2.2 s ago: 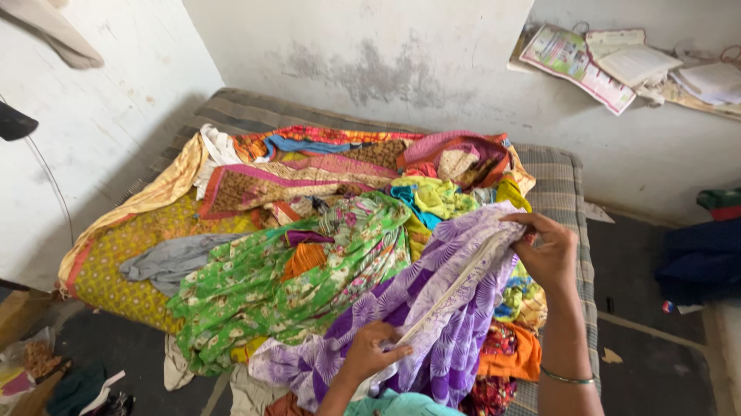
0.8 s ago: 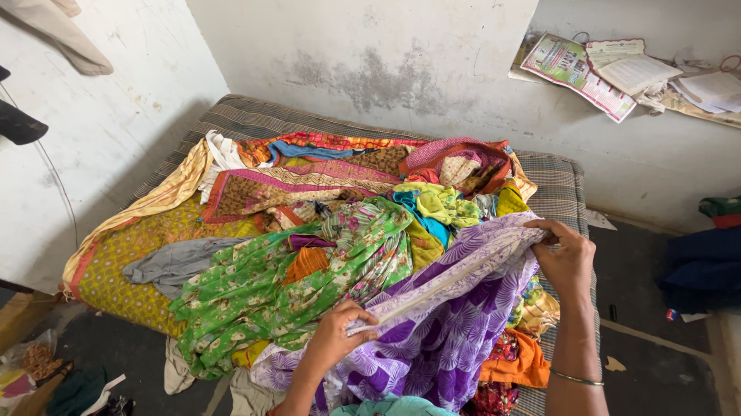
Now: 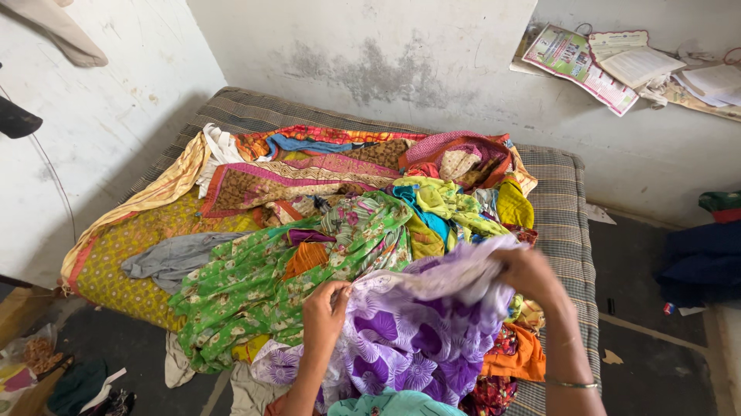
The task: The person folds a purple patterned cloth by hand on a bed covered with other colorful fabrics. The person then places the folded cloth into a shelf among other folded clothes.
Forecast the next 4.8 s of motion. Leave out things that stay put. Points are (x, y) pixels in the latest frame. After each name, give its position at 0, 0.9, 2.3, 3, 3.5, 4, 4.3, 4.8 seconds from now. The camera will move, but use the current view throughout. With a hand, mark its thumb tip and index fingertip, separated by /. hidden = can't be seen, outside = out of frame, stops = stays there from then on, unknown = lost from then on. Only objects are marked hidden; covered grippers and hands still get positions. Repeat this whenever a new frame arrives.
purple patterned cloth: (411, 329) (405, 347) (422, 307) (416, 306) (425, 307) (404, 326) (388, 337) (402, 355)
left hand: (348, 288)/(347, 284) (398, 295)/(401, 290) (392, 315)/(397, 305) (403, 337)/(393, 317) (405, 345)/(394, 341) (316, 285)/(310, 274) (356, 283)/(353, 277) (400, 307)/(400, 299)
right hand: (497, 278)/(488, 258) (432, 300)/(417, 281) (485, 232)/(483, 214) (477, 220)/(472, 204) (502, 222)/(498, 203) (514, 241)/(504, 220) (442, 324)/(428, 308) (417, 318)/(410, 297)

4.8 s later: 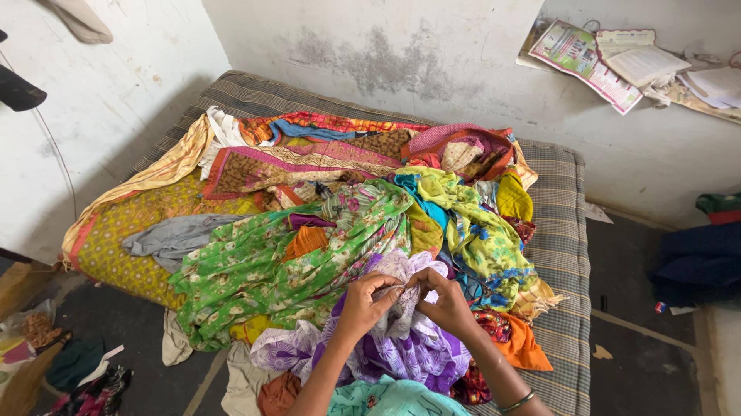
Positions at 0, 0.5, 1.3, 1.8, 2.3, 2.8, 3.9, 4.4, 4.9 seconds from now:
purple patterned cloth: (399, 337) (406, 332) (418, 302) (424, 299) (425, 296) (457, 298) (389, 281) (398, 311) (395, 299)
left hand: (399, 291)/(399, 284) (404, 298)/(402, 285) (436, 368)/(430, 357) (420, 334)/(422, 306) (406, 329)/(406, 303) (371, 344)/(373, 330) (300, 275)/(301, 273) (403, 298)/(408, 289) (432, 347)/(434, 337)
right hand: (415, 303)/(409, 282) (435, 281)/(425, 263) (500, 234)/(493, 210) (515, 229)/(507, 205) (522, 225)/(515, 202) (604, 217)/(605, 197) (456, 193)/(464, 180) (446, 279)/(446, 267) (451, 334)/(456, 326)

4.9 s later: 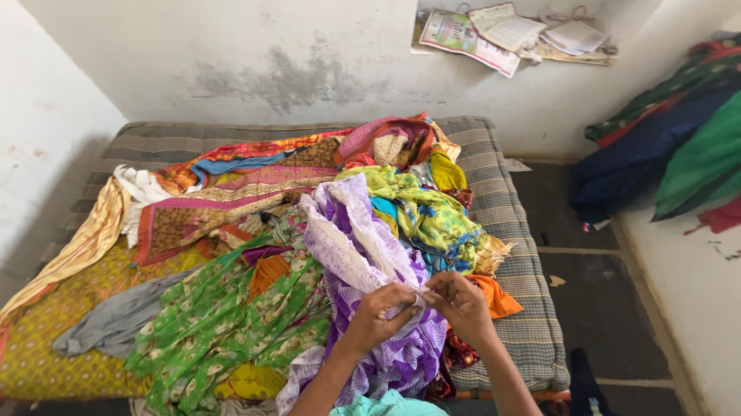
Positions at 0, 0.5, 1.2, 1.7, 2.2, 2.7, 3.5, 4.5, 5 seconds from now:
purple patterned cloth: (370, 283) (359, 289) (355, 290) (378, 306) (387, 301) (388, 303) (388, 306) (391, 303) (398, 310)
left hand: (416, 313)/(415, 303) (419, 330)/(421, 321) (419, 337)/(419, 330) (379, 298)/(380, 292) (368, 288)/(370, 280) (370, 286)/(371, 279) (374, 290)/(380, 287) (375, 301)/(375, 296) (388, 295)/(393, 288)
right hand: (429, 297)/(431, 288) (436, 325)/(444, 320) (436, 336)/(434, 326) (501, 344)/(500, 332) (524, 354)/(527, 344) (529, 358)/(531, 348) (532, 367)/(532, 356) (531, 372)/(534, 362) (527, 377)/(533, 369)

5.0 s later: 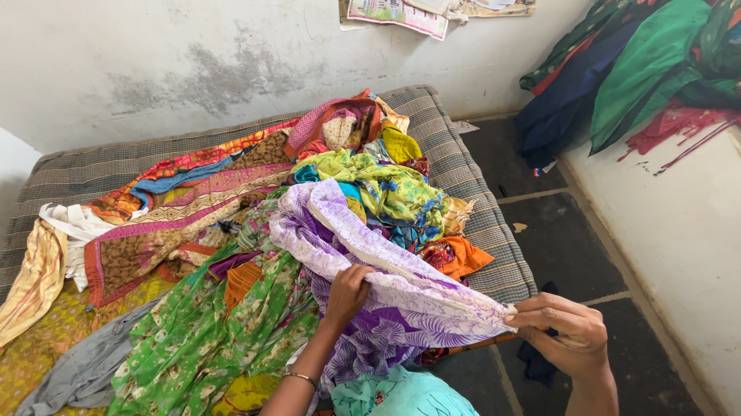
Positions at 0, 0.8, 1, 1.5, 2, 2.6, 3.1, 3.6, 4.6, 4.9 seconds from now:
purple patterned cloth: (380, 291) (377, 289) (374, 286) (372, 287) (382, 289) (377, 293) (361, 276) (338, 286) (376, 289) (380, 294)
left hand: (368, 279)/(371, 271) (365, 290)/(368, 273) (360, 292)/(364, 276) (353, 289)/(355, 280) (380, 294)/(383, 287) (361, 276)/(370, 265) (386, 303)/(382, 291) (405, 314)/(401, 300) (384, 297)/(377, 285) (379, 299)/(379, 290)
right hand: (510, 325)/(513, 316) (510, 325)/(513, 315) (512, 324)/(514, 314) (512, 322)/(514, 314) (509, 329)/(511, 319) (529, 313)/(528, 307) (455, 306)/(449, 289) (408, 321)/(401, 295) (455, 299)/(449, 278) (462, 296)/(457, 274)

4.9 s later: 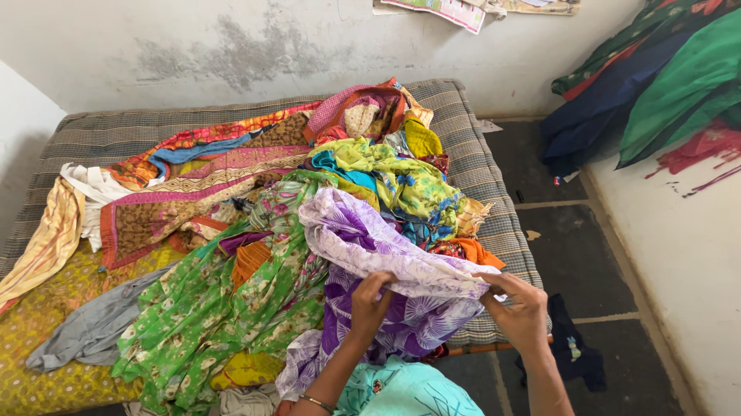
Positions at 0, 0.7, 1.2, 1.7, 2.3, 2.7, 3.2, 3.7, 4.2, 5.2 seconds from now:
purple patterned cloth: (394, 283) (388, 266) (383, 285) (390, 286) (393, 287) (396, 286) (397, 291) (403, 298) stops
left hand: (390, 288)/(392, 279) (407, 289)/(394, 274) (367, 287)/(368, 281) (372, 310)/(371, 307) (366, 283)/(363, 285) (378, 319)/(373, 311) (372, 304)/(370, 299) (404, 288)/(412, 275) (410, 293)/(418, 283) (405, 287)/(410, 278)
right hand: (478, 296)/(477, 273) (481, 296)/(473, 275) (471, 330)/(460, 312) (496, 316)/(486, 297) (506, 306)/(500, 286) (511, 301)/(503, 280) (503, 317)/(494, 296) (501, 341)/(490, 320) (501, 339)/(487, 319) (512, 338)/(495, 316)

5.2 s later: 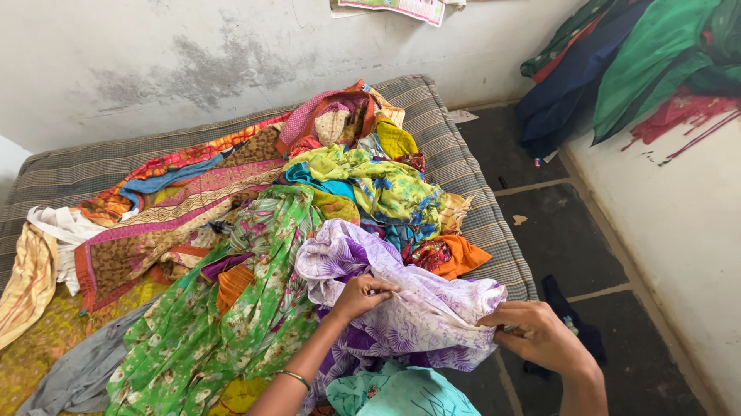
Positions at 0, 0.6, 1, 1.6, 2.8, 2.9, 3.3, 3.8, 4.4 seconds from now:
purple patterned cloth: (391, 307) (393, 312) (392, 316) (389, 305) (355, 307) (355, 309) (358, 306) (413, 289) (465, 273)
left hand: (391, 296)/(395, 287) (403, 301)/(409, 290) (403, 306)/(416, 292) (380, 303)/(384, 293) (415, 311)/(414, 301) (422, 317)/(421, 306) (414, 304)/(406, 292) (356, 279)/(343, 271) (335, 290)/(356, 286)
right hand: (495, 340)/(476, 319) (491, 344)/(474, 324) (483, 347)/(469, 330) (481, 344)/(465, 324) (439, 318)/(421, 284) (447, 322)/(425, 298) (457, 298)/(435, 281) (521, 248)/(503, 231) (593, 217)/(616, 209)

